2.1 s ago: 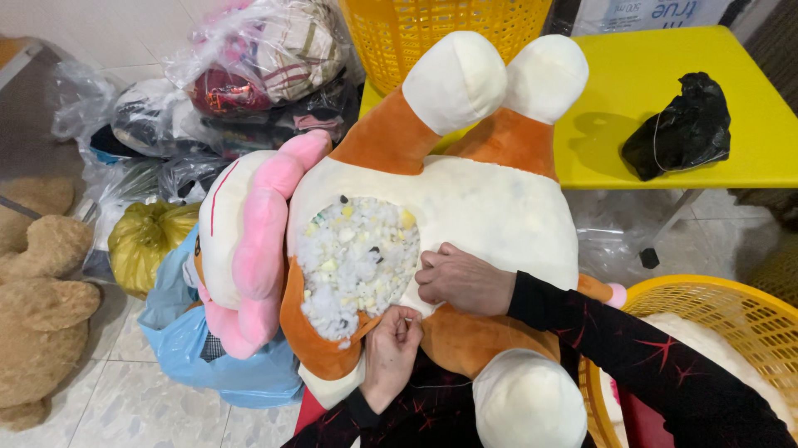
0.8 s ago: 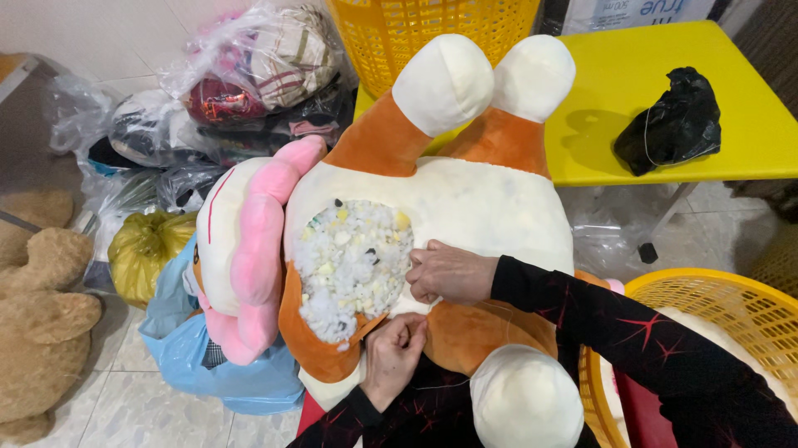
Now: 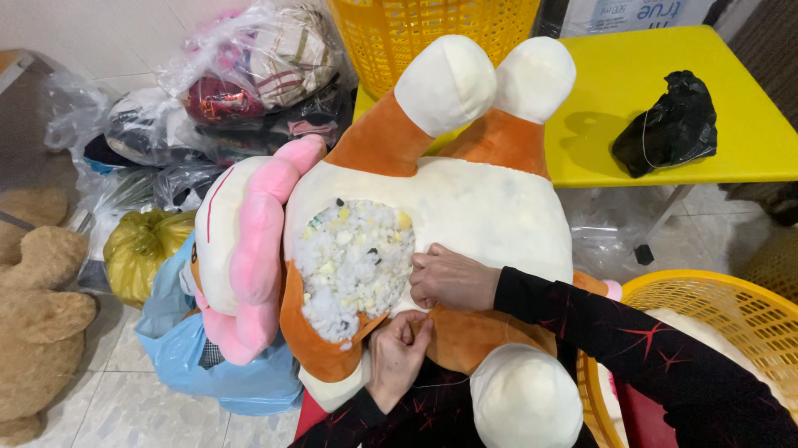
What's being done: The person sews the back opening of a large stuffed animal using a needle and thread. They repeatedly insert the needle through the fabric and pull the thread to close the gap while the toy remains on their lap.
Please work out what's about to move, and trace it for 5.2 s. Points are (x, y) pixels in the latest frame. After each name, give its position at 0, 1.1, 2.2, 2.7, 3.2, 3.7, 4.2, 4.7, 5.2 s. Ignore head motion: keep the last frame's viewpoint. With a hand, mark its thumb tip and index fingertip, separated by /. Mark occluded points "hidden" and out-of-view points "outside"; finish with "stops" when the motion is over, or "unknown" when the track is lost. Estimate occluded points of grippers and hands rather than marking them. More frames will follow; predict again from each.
sewing needle with white thread: hidden hidden (402, 317) (403, 323) (411, 304) (427, 320) (411, 337) (386, 330) (378, 340)
left hand: (428, 326)/(421, 320) (428, 329)/(417, 320) (414, 340)/(415, 342) (406, 347)/(413, 345) (394, 358)/(404, 367) (349, 344)/(367, 353) (403, 396)/(420, 371) (371, 338)/(380, 328) (371, 337)/(371, 314)
right hand: (430, 307)/(438, 307) (431, 307)/(439, 300) (428, 333)/(428, 330) (417, 342)/(420, 338) (420, 303)/(413, 301) (436, 320)/(433, 322) (415, 337)/(391, 316) (393, 344)/(387, 337) (382, 341)/(383, 340)

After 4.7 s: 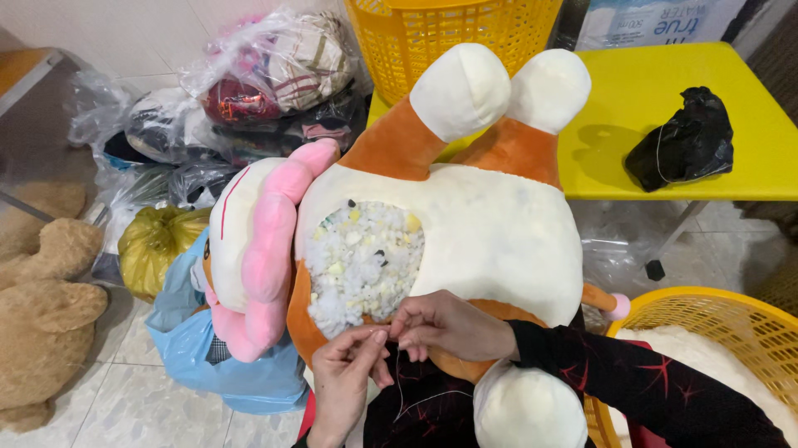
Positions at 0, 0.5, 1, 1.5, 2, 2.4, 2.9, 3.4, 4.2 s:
sewing needle with white thread: (393, 330) (385, 337) (517, 363) (642, 410) (636, 398) (570, 334) (438, 312) stops
left hand: (378, 337)/(387, 328) (379, 335)/(379, 312) (376, 399)/(378, 394) (354, 416)/(359, 409) (351, 436)/(345, 436) outside/(371, 440) (420, 318)/(421, 304) (420, 316)/(416, 314) (429, 329)/(429, 322)
right hand: (399, 344)/(394, 337) (389, 339)/(390, 338) (561, 318)/(555, 335) (715, 376)/(702, 395) (699, 368)/(680, 379) (579, 312)/(568, 305) (452, 319)/(446, 313) (449, 320)/(454, 317) (451, 319)/(430, 300)

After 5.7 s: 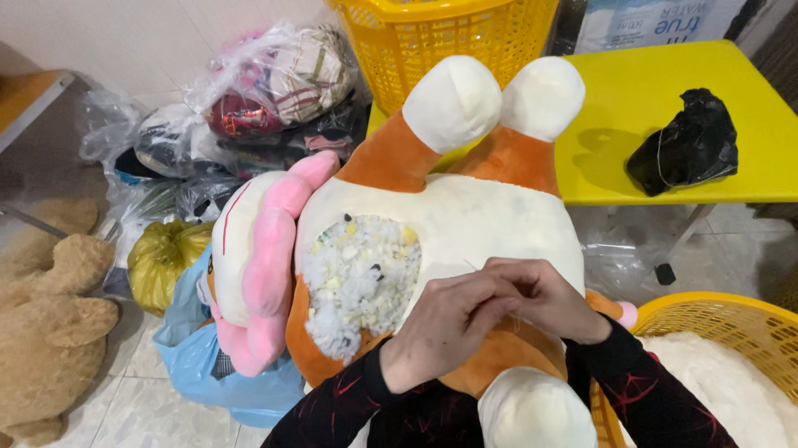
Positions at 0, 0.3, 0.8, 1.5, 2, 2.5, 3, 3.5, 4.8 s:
sewing needle with white thread: (475, 269) (543, 262) (631, 211) (747, 207) (466, 303) (486, 272) (524, 211) (452, 296) (488, 228)
left hand: (508, 305)/(515, 295) (536, 280)/(545, 251) (397, 314)/(398, 287) (400, 337)/(408, 317) (457, 371)/(427, 325) (459, 366)/(418, 316) stops
right hand: (497, 303)/(478, 291) (527, 278)/(516, 275) (587, 244)/(592, 223) (702, 257)/(702, 235) (482, 323)/(473, 311) (493, 280)/(492, 274) (514, 249)/(505, 224) (465, 311)/(458, 299) (489, 248)/(494, 244)

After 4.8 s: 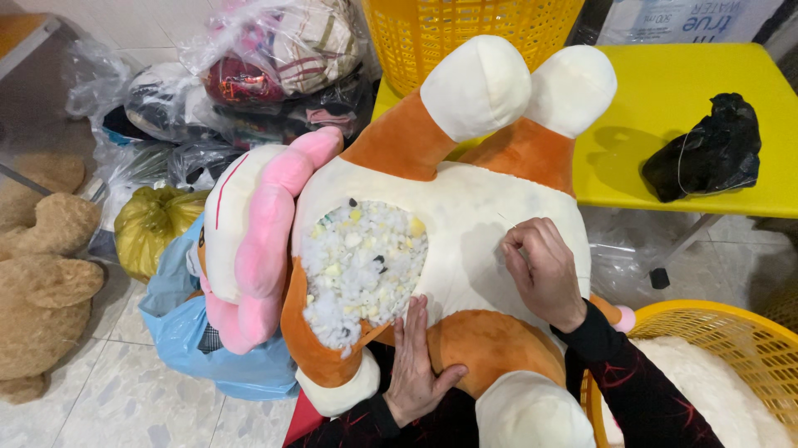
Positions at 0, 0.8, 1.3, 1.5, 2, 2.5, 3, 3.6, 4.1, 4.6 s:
sewing needle with white thread: (507, 225) (529, 217) (536, 217) (535, 216) (525, 223) (527, 246) (436, 305) stops
left hand: (464, 367)/(421, 309) (465, 366)/(423, 307) (466, 364)/(434, 319) (463, 363)/(433, 312) (462, 385)/(434, 325) (457, 394)/(436, 331) (450, 387)/(428, 329) stops
right hand: (506, 246)/(512, 243) (523, 239)/(528, 239) (527, 240)/(533, 240) (525, 240)/(532, 240) (520, 249)/(525, 241) (552, 252)/(535, 238) (452, 302)/(441, 303) (452, 299)/(441, 295) (454, 299)/(443, 296) (455, 304)/(443, 302)

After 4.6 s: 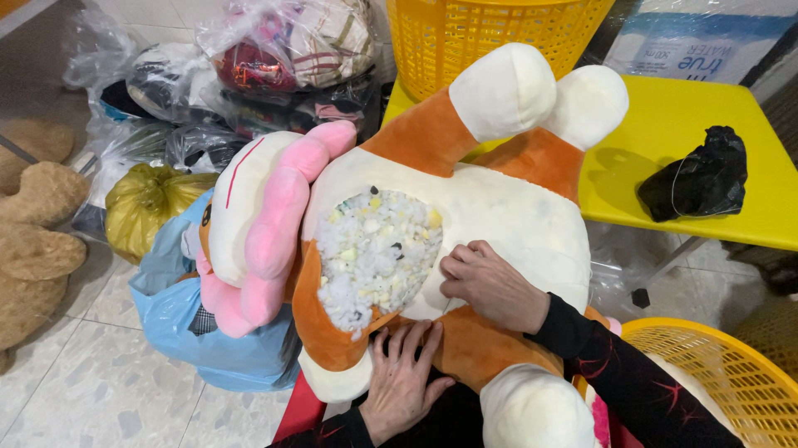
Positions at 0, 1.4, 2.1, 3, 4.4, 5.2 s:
left hand: (452, 383)/(436, 325) (452, 384)/(435, 324) (451, 382)/(435, 324) (441, 369)/(433, 319) (435, 366)/(433, 322) (435, 332)/(427, 326)
right hand: (466, 300)/(454, 297) (461, 300)/(462, 297) (458, 296)/(459, 294) (452, 291)/(452, 298) (460, 296)/(457, 302) (454, 301)/(449, 305)

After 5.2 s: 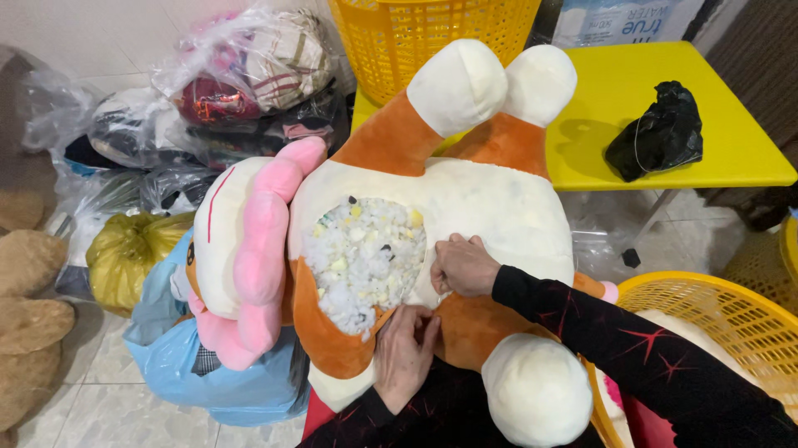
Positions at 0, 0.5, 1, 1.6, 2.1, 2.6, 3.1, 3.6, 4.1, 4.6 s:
large orange and white stuffed animal: (425, 233) (426, 232) (427, 234) (435, 231) (435, 231) (434, 229) (431, 226) (436, 230) stops
sewing needle with white thread: hidden hidden hidden (479, 341) (674, 244) (513, 278) (497, 284) (470, 268) (584, 191) (753, 172)
left hand: (435, 320)/(427, 316) (436, 314)/(433, 312) (428, 333)/(425, 334) (476, 369)/(463, 328) (448, 383)/(441, 383) (447, 344)/(445, 331) (464, 273)/(456, 272) (474, 298)/(470, 296) (494, 259)/(496, 239) (533, 272)/(537, 278)
right hand: (449, 288)/(445, 293) (447, 289)/(445, 294) (450, 291)/(443, 278) (502, 365)/(504, 367) (667, 252)/(659, 249) (522, 281)/(521, 275) (506, 288)/(493, 253) (483, 284)/(469, 275) (602, 173)/(597, 174) (746, 166)/(747, 164)

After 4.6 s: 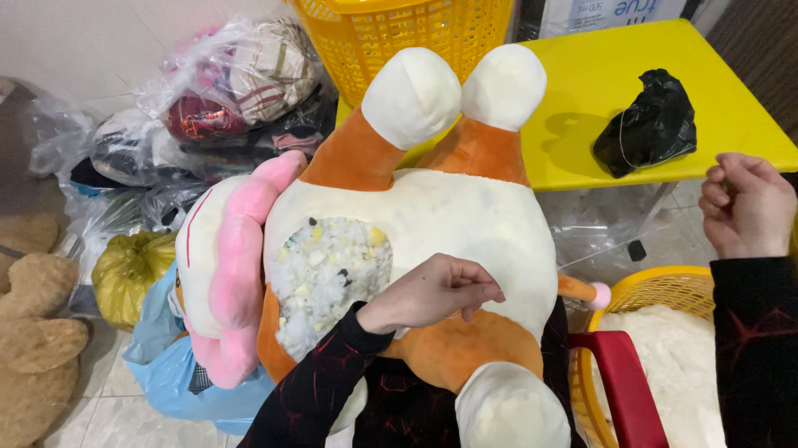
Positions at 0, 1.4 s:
sewing needle with white thread: (721, 178) (445, 223)
left hand: (489, 292)/(497, 298) (442, 175)/(436, 165)
right hand: (726, 165)/(727, 164) (451, 228)/(449, 229)

